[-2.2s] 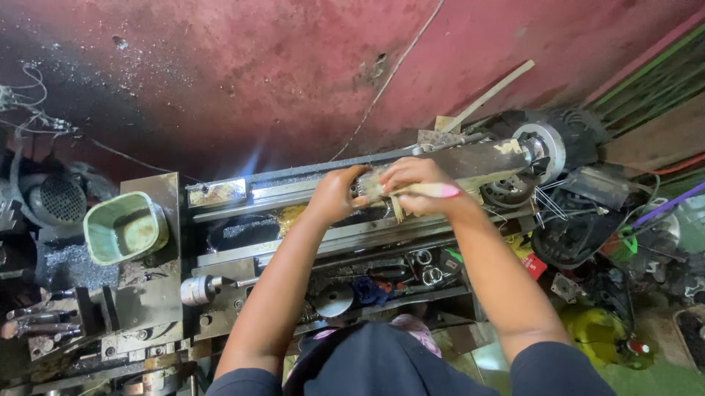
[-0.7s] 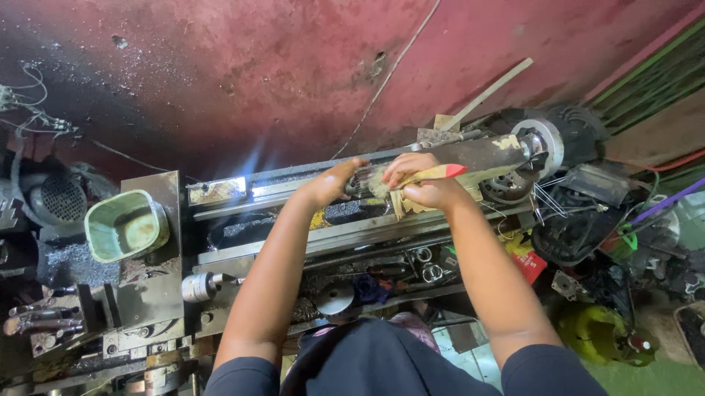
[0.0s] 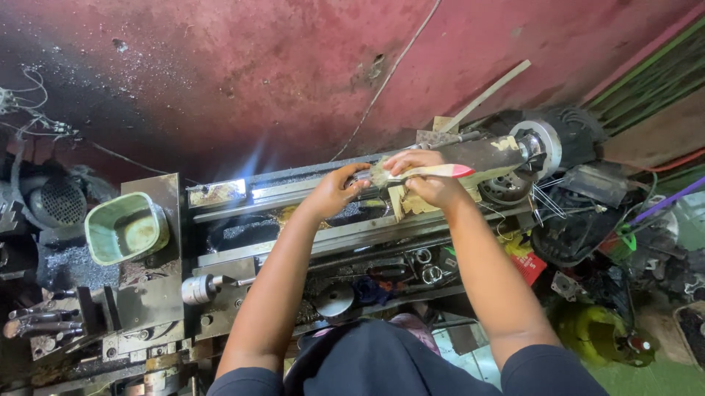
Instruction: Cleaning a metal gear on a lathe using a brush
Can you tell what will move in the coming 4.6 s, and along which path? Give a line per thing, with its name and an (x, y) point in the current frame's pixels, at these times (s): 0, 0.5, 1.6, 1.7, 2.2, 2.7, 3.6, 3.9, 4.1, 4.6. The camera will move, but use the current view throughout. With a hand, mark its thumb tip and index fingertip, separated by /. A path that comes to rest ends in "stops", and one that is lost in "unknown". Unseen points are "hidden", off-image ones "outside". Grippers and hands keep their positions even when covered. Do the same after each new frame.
wooden paintbrush with red tip: (421, 172) (418, 171) (414, 172) (406, 179) (412, 170) (411, 158) (421, 162) (412, 164) (418, 172) (420, 176)
left hand: (365, 183)/(370, 167) (368, 192)/(368, 167) (371, 197)/(365, 166) (371, 196)/(365, 164) (381, 194)/(364, 164) stops
right hand: (406, 180)/(394, 179) (407, 178)/(389, 176) (399, 179)/(383, 174) (395, 185)/(379, 182) (398, 175)/(384, 169) (395, 166)/(382, 165) (403, 172)/(395, 174) (399, 170)/(393, 170) (402, 179)/(398, 182) (397, 180)/(400, 187)

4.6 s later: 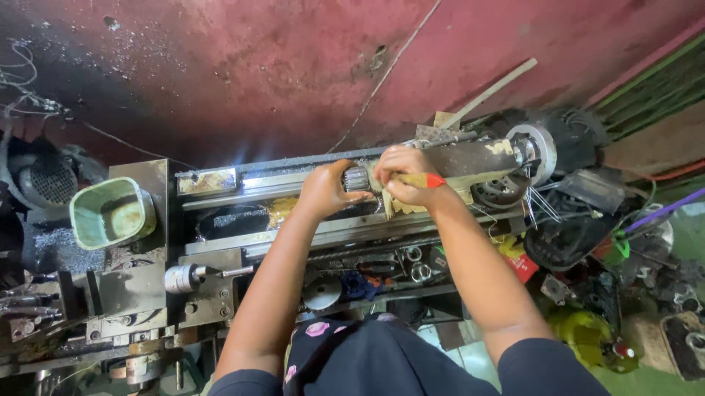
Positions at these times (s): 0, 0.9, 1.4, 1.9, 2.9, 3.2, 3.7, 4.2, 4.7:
wooden paintbrush with red tip: (408, 178) (414, 163) (399, 184) (401, 168) (406, 167) stops
right hand: (384, 180)/(387, 188) (395, 148)/(394, 159) (375, 188)/(371, 173) (377, 171)/(376, 160) (383, 162)/(379, 162) (388, 162)/(383, 162) stops

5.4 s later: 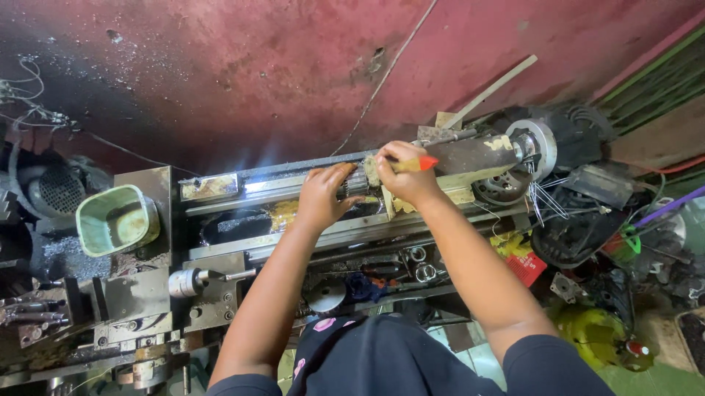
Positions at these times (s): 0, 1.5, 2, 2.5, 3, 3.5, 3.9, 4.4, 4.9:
wooden paintbrush with red tip: (401, 166) (401, 167) (400, 174) (407, 162) (403, 167) (397, 178) (396, 180) (400, 174) (392, 176)
left hand: (358, 201)/(354, 166) (362, 202)/(346, 175) (363, 201)/(347, 173) (363, 202)/(349, 174) (363, 201)/(348, 176) (363, 202)/(346, 179) (362, 201)/(348, 174) (358, 197)/(354, 165) (363, 191)/(350, 162)
right hand: (380, 159)/(378, 163) (380, 155)/(380, 165) (376, 167)/(376, 168) (374, 173)/(374, 162) (386, 172)/(370, 173) (388, 180)/(369, 178) (385, 182)/(369, 179) (387, 177)/(373, 180) (384, 178)/(364, 177)

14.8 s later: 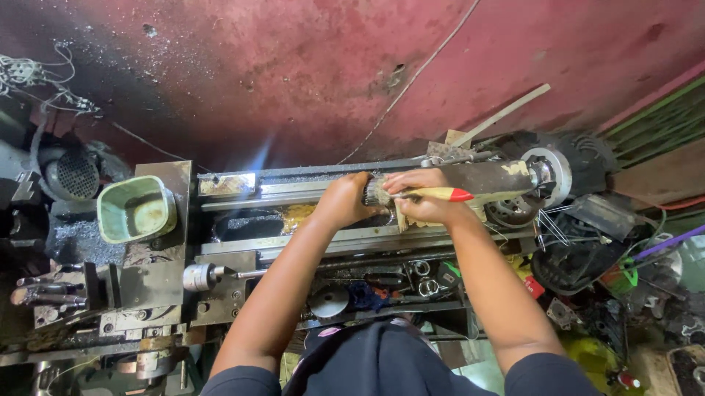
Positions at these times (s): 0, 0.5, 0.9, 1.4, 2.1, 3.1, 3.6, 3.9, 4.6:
wooden paintbrush with red tip: (423, 192) (417, 202) (412, 205) (412, 205) (419, 206) (422, 199) (420, 204) (418, 200) (414, 205)
right hand: (398, 200)/(391, 196) (396, 211)/(391, 205) (390, 211)/(385, 207) (391, 211)/(386, 206) (393, 213)/(389, 206) (393, 206)/(392, 200) (397, 209)/(398, 205) (390, 208)/(388, 202) (386, 210)/(385, 202)

